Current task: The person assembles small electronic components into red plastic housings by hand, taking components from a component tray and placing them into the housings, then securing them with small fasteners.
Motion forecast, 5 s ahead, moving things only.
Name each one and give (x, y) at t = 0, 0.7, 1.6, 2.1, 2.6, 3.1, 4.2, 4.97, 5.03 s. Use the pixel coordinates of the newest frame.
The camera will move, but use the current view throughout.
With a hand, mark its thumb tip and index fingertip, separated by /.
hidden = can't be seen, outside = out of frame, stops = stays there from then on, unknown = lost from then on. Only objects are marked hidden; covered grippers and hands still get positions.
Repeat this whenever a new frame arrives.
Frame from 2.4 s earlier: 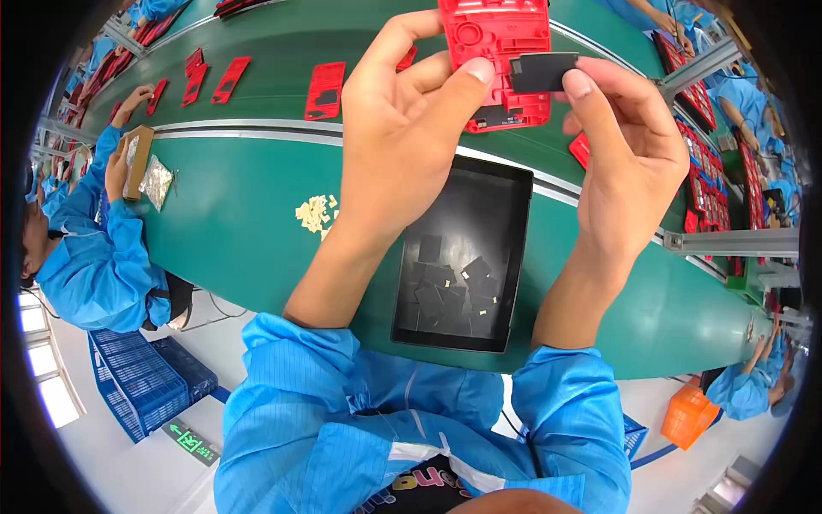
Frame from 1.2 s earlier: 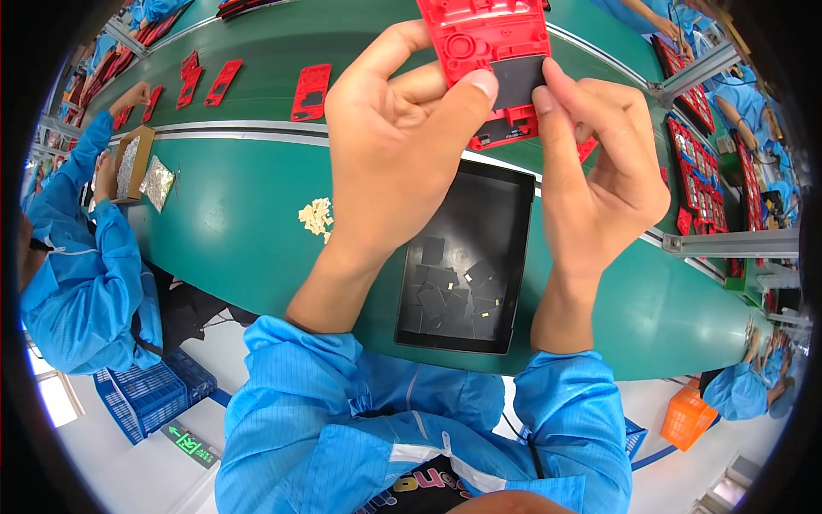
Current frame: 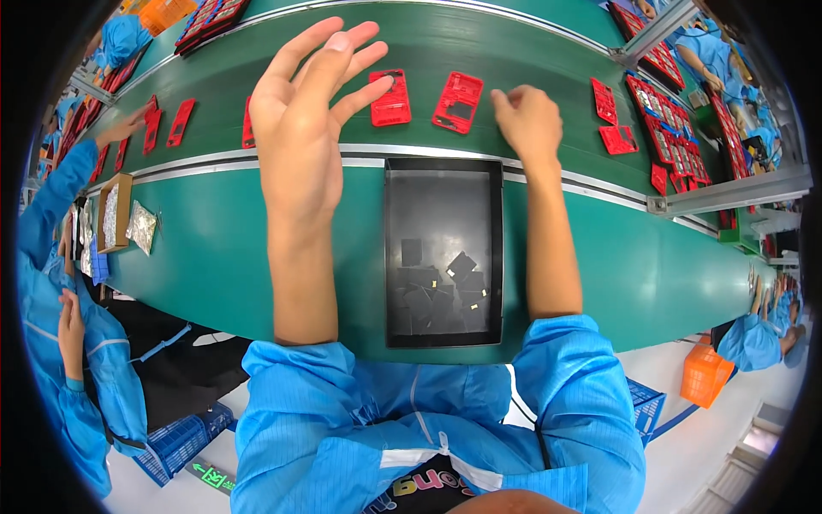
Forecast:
red plastic housing: hidden (413, 104) (411, 106) (420, 163) (397, 182) (425, 196) (300, 295) (502, 116) (485, 120)
flat black rectangular component: (411, 252) (411, 252) (444, 210) (503, 105) (469, 159) (482, 174) (375, 326) (507, 125) (490, 130)
left hand: (344, 38)/(343, 24) (422, 62)/(429, 63) (363, 54)/(396, 46) (456, 108)/(450, 70) (458, 115)/(430, 66) (442, 105)/(448, 65) (460, 127)/(454, 84) (423, 81)/(400, 54) (414, 79)/(395, 53)
right hand: (495, 93)/(518, 99) (457, 129)/(461, 49) (456, 203)/(453, 174) (534, 85)/(544, 58) (521, 121)/(524, 98) (535, 109)/(545, 78) (475, 146)/(479, 138) (508, 112)/(514, 122) (517, 106)/(531, 112)

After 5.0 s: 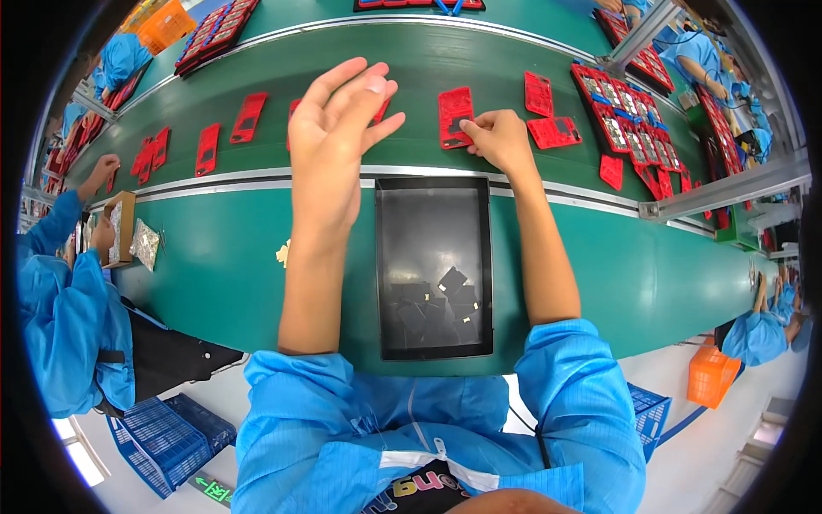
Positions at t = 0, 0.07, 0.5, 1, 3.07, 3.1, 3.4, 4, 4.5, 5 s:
red plastic housing: (555, 132) (555, 132) (523, 141) (331, 205) (339, 111) (344, 110) (384, 109) (378, 128) (373, 132) (360, 126)
flat black rectangular component: (452, 280) (452, 280) (452, 280) (452, 280) (466, 88) (461, 90) (458, 97) (448, 103) (457, 105) (448, 110)
left hand: (379, 80)/(364, 65) (371, 79)/(359, 64) (356, 80)/(360, 66) (381, 82)/(399, 86) (386, 83)/(405, 66) (388, 85)/(404, 67) (406, 98)/(410, 62) (405, 103)/(409, 64) (411, 109)/(417, 72) (417, 114)/(414, 75)
right hand: (468, 121)/(474, 130) (475, 115)/(490, 121) (507, 110)/(542, 110) (429, 145)/(435, 81) (491, 91)/(493, 65) (487, 92)/(490, 67) (483, 101)/(488, 77) (473, 115)/(480, 86) (482, 115)/(492, 84) (469, 128)/(468, 99)

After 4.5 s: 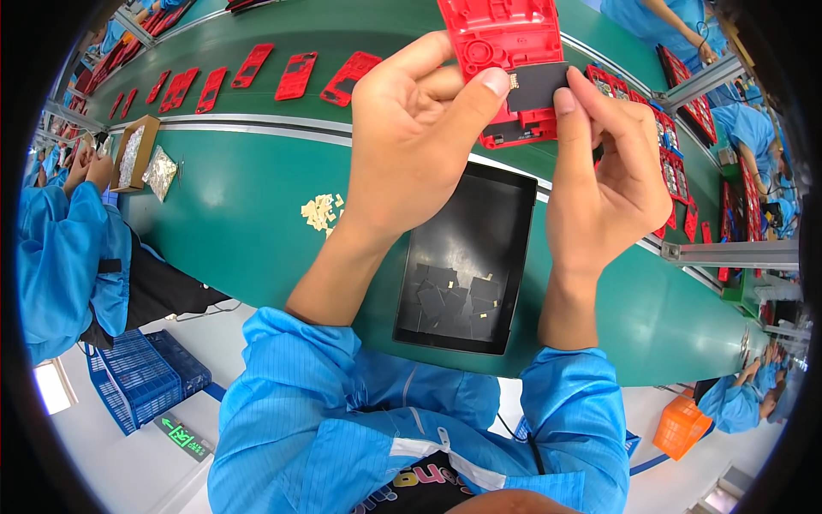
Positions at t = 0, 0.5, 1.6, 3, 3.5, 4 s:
red plastic housing: (510, 67) (496, 60) (457, 72) (580, 122) (525, 117) (525, 117)
flat black rectangular component: (537, 86) (529, 87) (517, 99) hidden (527, 124) (527, 124)
left hand: (502, 75)/(510, 44) (509, 80)/(509, 46) (501, 85)/(507, 55) (466, 28)/(464, 14) (428, 16)/(449, 12) (494, 72)/(496, 70)
right hand: (559, 101)/(577, 75) (545, 109)/(556, 80) (510, 124)/(524, 110) (562, 129)/(563, 133) (566, 143)/(596, 150) (555, 196)/(580, 164)

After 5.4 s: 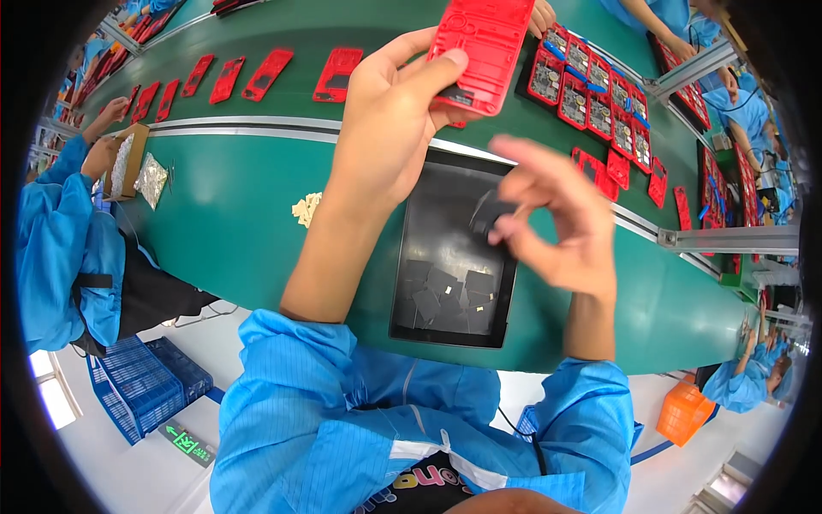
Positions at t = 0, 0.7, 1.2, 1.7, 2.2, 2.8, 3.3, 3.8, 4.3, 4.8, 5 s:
red plastic housing: (480, 49) (509, 47) (529, 53) (446, 34) (439, 9) (503, 99) (476, 111) (476, 111) (476, 111) hidden hidden
red plastic housing: (682, 207) (682, 207) (682, 207) (682, 207) (682, 207) (682, 207) (682, 207) (682, 207) (660, 154) (526, 140) (517, 125)
red plastic housing: (593, 171) (593, 171) (593, 171) (593, 171) (593, 171) (593, 171) (593, 171) (599, 134) (549, 122) stops
flat black rectangular component: (492, 215) (575, 76) (583, 75) (527, 25) (511, 2) (531, 101) (501, 109) (501, 109) hidden hidden hidden
left hand: (453, 49)/(465, 39) (491, 67)/(491, 24) (504, 81)/(504, 34) (488, 76)/(490, 45) (485, 76)/(488, 49) (448, 32)/(435, 16) (437, 19)/(445, 11) (411, 15)/(439, 12) (506, 57)/(508, 63) (501, 77)/(503, 88) (507, 92)/(509, 95)
right hand: (504, 225)/(500, 165) (577, 91)/(588, 66) (565, 96)/(578, 72) (517, 104)/(533, 74) (502, 101)/(512, 94) (505, 108)/(514, 104) (592, 159)/(605, 138) (581, 149)/(609, 132) (650, 164)/(661, 157) (545, 222)/(547, 206) (451, 291)/(454, 270)

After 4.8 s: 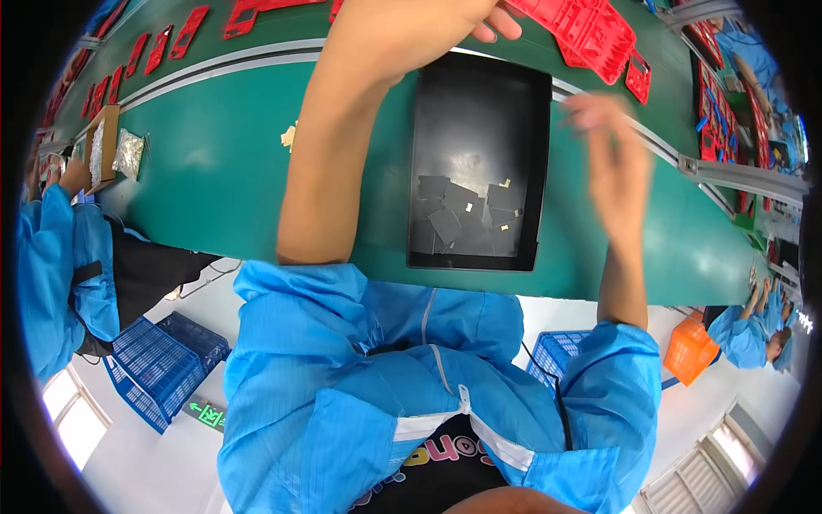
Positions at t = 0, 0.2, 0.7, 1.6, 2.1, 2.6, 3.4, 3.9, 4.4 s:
red plastic housing: (575, 23) hidden hidden hidden hidden hidden outside outside outside
flat black rectangular component: hidden (454, 192) (569, 101) outside outside outside outside outside outside
left hand: outside outside (545, 10)/outside outside outside outside outside outside outside
right hand: (567, 130)/(568, 114) (464, 211)/(465, 187) (584, 98)/(585, 75) outside outside outside outside outside outside

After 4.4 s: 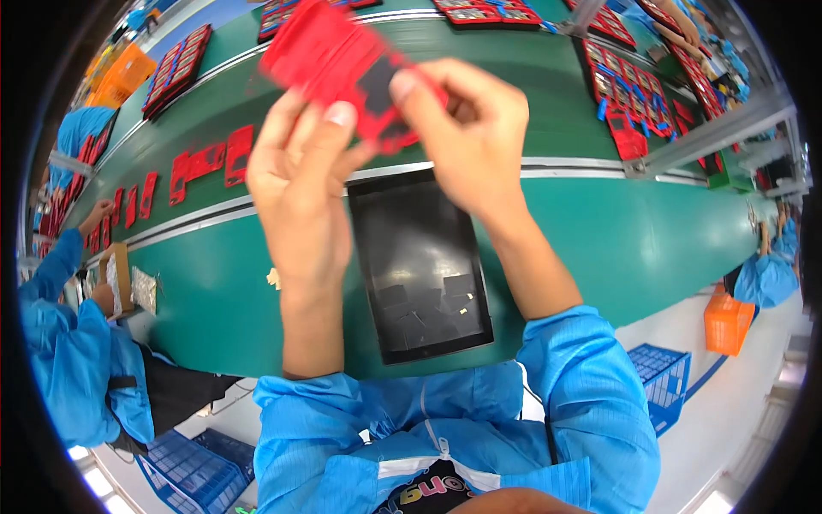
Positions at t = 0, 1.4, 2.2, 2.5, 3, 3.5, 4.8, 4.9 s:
red plastic housing: (349, 75) (376, 114) (376, 114) hidden hidden hidden hidden hidden
red plastic housing: (625, 132) (625, 132) (545, 126) (455, 159) (403, 145) (370, 116) (319, 65) (313, 63)
flat black rectangular component: (380, 85) (414, 100) hidden hidden hidden hidden hidden hidden
flat black rectangular component: hidden hidden hidden hidden hidden (500, 169) (433, 45) (389, 76)
left hand: (341, 103)/(337, 76) (232, 110)/(304, 107) (440, 96)/(453, 144) (432, 111)/(440, 118) (374, 91)/(381, 84) (337, 76)/(354, 50) (309, 74)/(332, 55) (314, 78)/(323, 55)
right hand: (412, 76)/(413, 86) (543, 108)/(577, 98) (560, 138)/(555, 109) (491, 181)/(500, 114) (446, 353)/(437, 345) (492, 218)/(502, 154) (474, 49)/(462, 17) (418, 79)/(416, 46)

